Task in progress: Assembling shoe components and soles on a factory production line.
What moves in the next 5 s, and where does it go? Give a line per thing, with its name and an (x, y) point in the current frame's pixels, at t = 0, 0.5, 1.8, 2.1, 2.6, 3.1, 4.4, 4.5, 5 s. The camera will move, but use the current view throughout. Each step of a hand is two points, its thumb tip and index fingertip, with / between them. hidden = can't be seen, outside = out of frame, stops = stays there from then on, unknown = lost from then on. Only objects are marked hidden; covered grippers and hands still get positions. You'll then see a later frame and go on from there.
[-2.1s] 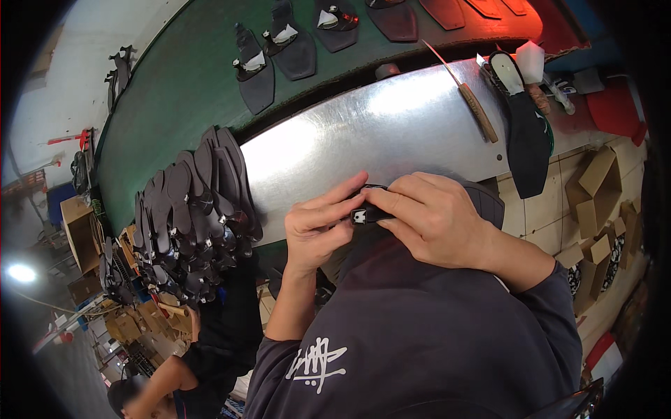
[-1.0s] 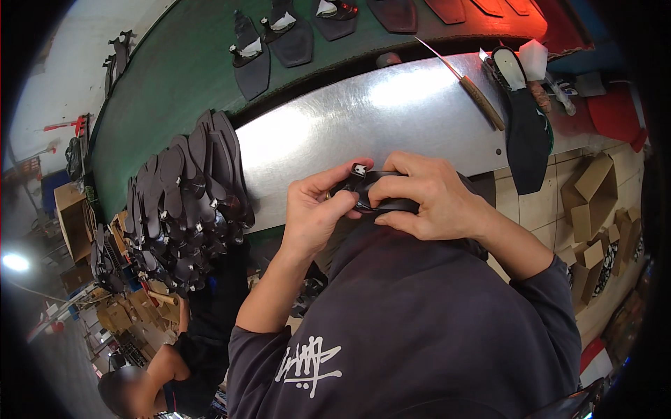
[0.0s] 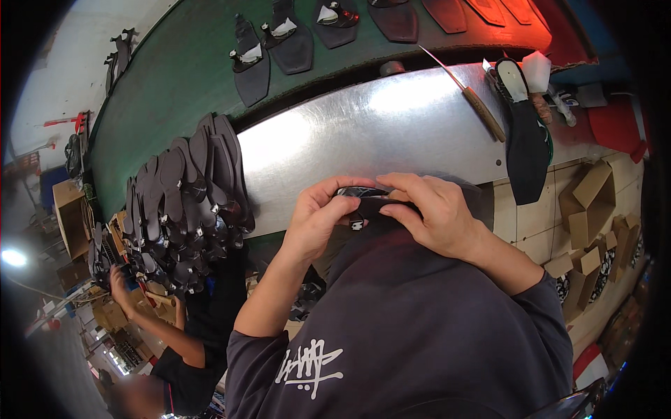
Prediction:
wooden-handled metal awl: (469, 93) (469, 93) (389, 203) (375, 185) (382, 194) (358, 231) (356, 220) (352, 249) (348, 223)
black shoe sole with heel: (409, 199) (409, 207) (384, 118) (364, 125) (383, 154) (379, 127) (372, 116) (371, 114) (304, 102)
left hand: (356, 198)/(368, 181) (365, 198)/(369, 194) (336, 163)/(348, 165) (307, 167)/(324, 170) (271, 185)/(328, 185) (281, 158)/(324, 167) (271, 159)/(313, 175) (274, 163)/(314, 165) (300, 154)/(316, 165)
right hand: (391, 208)/(390, 182) (386, 207)/(387, 196) (393, 203)/(378, 164) (382, 190)/(360, 169) (385, 196)/(366, 195) (374, 222)/(366, 219) (365, 228)/(367, 229) (364, 250)/(365, 253) (354, 229)/(358, 226)

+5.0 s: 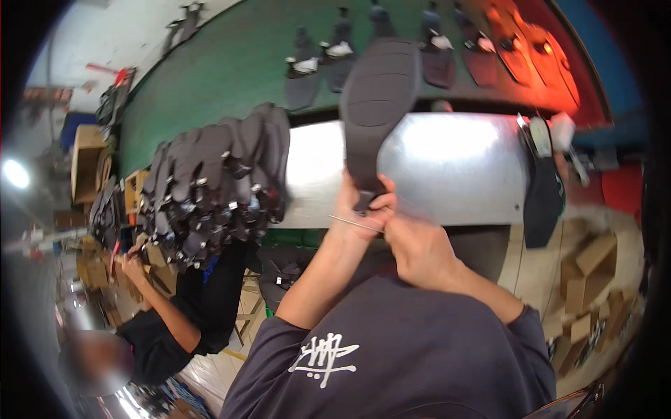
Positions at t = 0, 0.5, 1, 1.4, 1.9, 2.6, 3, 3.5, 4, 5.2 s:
wooden-handled metal awl: (385, 233) (427, 194) (485, 134) (510, 132) (509, 150) stops
black shoe sole with heel: (372, 117) (161, 134) hidden hidden hidden hidden hidden hidden hidden hidden
black shoe sole with heel: (302, 73) (302, 73) (302, 73) (311, 66) (347, 52) (411, 198) (420, 205) (430, 210) (432, 212) (456, 227)
left hand: (355, 163)/(369, 175) (134, 185)/(134, 173) (270, 85)/(241, 74) (312, 68)/(300, 69) (322, 63)/(314, 52) (370, 183)/(382, 173) (361, 180)/(378, 173) (381, 201)/(385, 172) (386, 205)/(392, 177) (383, 228)/(403, 208)
right hand: (390, 239)/(395, 237) (429, 200)/(429, 209) (492, 152)/(490, 134) (506, 157)/(511, 125) (477, 161)/(475, 145) (418, 218)/(431, 197) (426, 235)/(439, 208) (429, 234)/(434, 194) (429, 233)/(432, 195) (421, 239)/(421, 207)

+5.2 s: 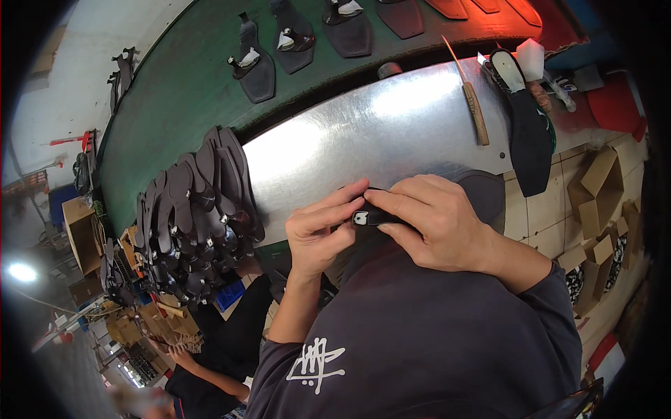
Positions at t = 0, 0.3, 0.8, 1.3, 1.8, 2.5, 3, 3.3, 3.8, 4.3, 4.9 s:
wooden-handled metal awl: (469, 92) (469, 92) (469, 92) (469, 92) (469, 92) (469, 92) (469, 92) (457, 88) (385, 205) (389, 211) (388, 199)
black shoe sole with heel: (425, 204) (416, 201) (418, 201) (415, 202) (410, 204) (413, 203) (380, 166) (351, 136) (370, 122) (384, 132) (396, 149)
left hand: (350, 223)/(361, 199) (349, 210)/(360, 178) (357, 213)/(360, 182) (357, 203)/(359, 177) (344, 219)/(356, 184) (366, 211)/(369, 201) (320, 188)/(328, 185) (309, 184)/(320, 166) (335, 167)/(349, 167) (300, 169)/(336, 168) (260, 197)/(333, 181)
right hand: (389, 228)/(376, 196) (391, 208)/(382, 178) (393, 226)/(384, 215) (387, 225)/(385, 211) (394, 212)/(395, 201) (390, 217)/(388, 199) (394, 151)/(388, 127) (461, 91)/(462, 70) (390, 210)/(373, 167) (393, 209)/(374, 179) (395, 202)/(384, 190)

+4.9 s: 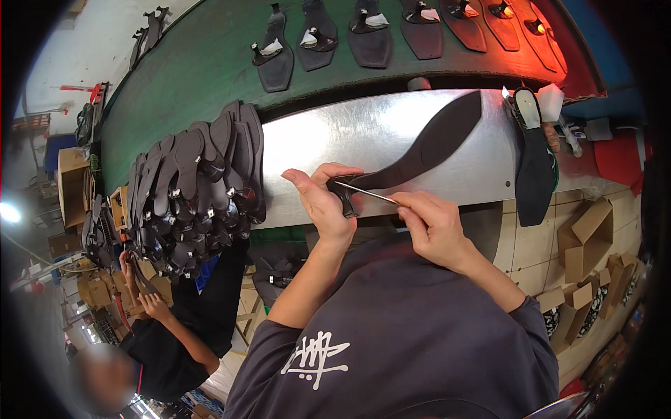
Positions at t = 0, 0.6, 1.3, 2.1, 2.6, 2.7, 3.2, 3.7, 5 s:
wooden-handled metal awl: (399, 203) (396, 198) (376, 231) (397, 191) (485, 119) (481, 113) (466, 108) (482, 114) (490, 128)
black shoe sole with heel: (417, 157) (287, 119) (336, 132) (373, 129) (129, 175) (117, 212) hidden hidden hidden
black shoe sole with heel: (275, 53) (275, 53) (275, 53) (275, 53) (275, 53) (275, 53) (275, 53) (267, 50) (404, 197)
left hand: (278, 176)/(351, 176) (305, 153)/(343, 163) (302, 139)/(348, 151) (361, 161)/(378, 163) (136, 210)/(120, 193) (120, 237)/(112, 225) (242, 51)/(218, 51) (267, 57)/(255, 51) (356, 204)/(355, 171)
right hand: (405, 207)/(397, 194) (399, 207)/(399, 202) (388, 235)/(385, 235) (377, 189)/(371, 163) (484, 133)/(474, 120) (484, 125)/(473, 112) (470, 115)/(467, 101) (478, 125)/(478, 95) (416, 222)/(413, 182)

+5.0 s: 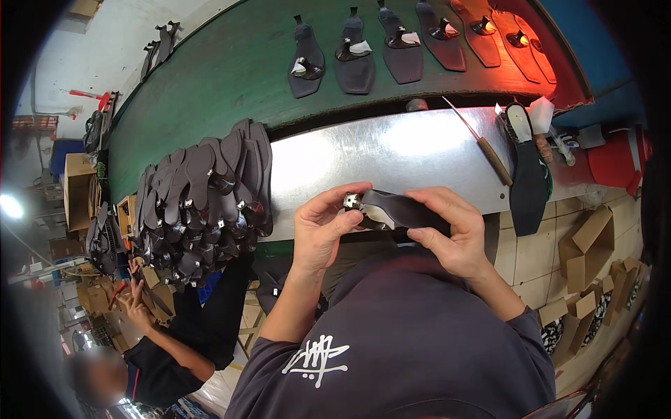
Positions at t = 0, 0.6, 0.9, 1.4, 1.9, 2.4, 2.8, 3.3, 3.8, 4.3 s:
black shoe sole with heel: (404, 211) (405, 214) (406, 215) (419, 225) (430, 229) (426, 226) (425, 227) (417, 227) (420, 226) (419, 232)
left hand: (359, 215)/(359, 185) (362, 218)/(363, 190) (366, 222)/(363, 192) (363, 235)/(367, 208) (361, 238)/(378, 216) (368, 222)/(381, 193) (374, 222)/(380, 193) (365, 216)/(376, 191) (371, 217)/(384, 197) (382, 221)/(388, 220)
right hand: (414, 231)/(410, 195) (413, 232)/(406, 204) (413, 233)/(405, 201) (412, 238)/(403, 207) (407, 244)/(400, 211) (406, 231)/(401, 221) (406, 243)/(403, 228) (398, 241)/(401, 229) (407, 227)/(414, 217) (403, 231)/(407, 222)

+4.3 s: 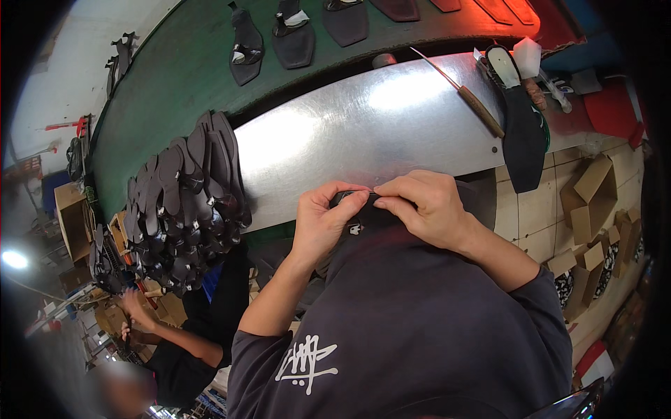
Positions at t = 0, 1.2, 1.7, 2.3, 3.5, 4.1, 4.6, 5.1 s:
wooden-handled metal awl: (464, 92) (380, 194) (371, 206) (365, 199) (379, 178) (376, 182) (405, 105) (450, 78)
black shoe sole with heel: (404, 201) (376, 113) (389, 150) (383, 131) (377, 109) (366, 113) (101, 228) hidden
left hand: (361, 194)/(367, 192) (328, 158)/(343, 162) (271, 169)/(333, 178) (263, 155)/(316, 160) (319, 145)/(352, 144) (332, 154)/(345, 157) (103, 258)/(107, 253) (164, 136)/(146, 125)
right hand: (384, 203)/(387, 192) (380, 194)/(367, 157) (373, 210)/(357, 179) (370, 202)/(365, 195) (361, 192)/(357, 145) (357, 180)/(338, 157) (400, 119)/(383, 94) (459, 86)/(450, 70)

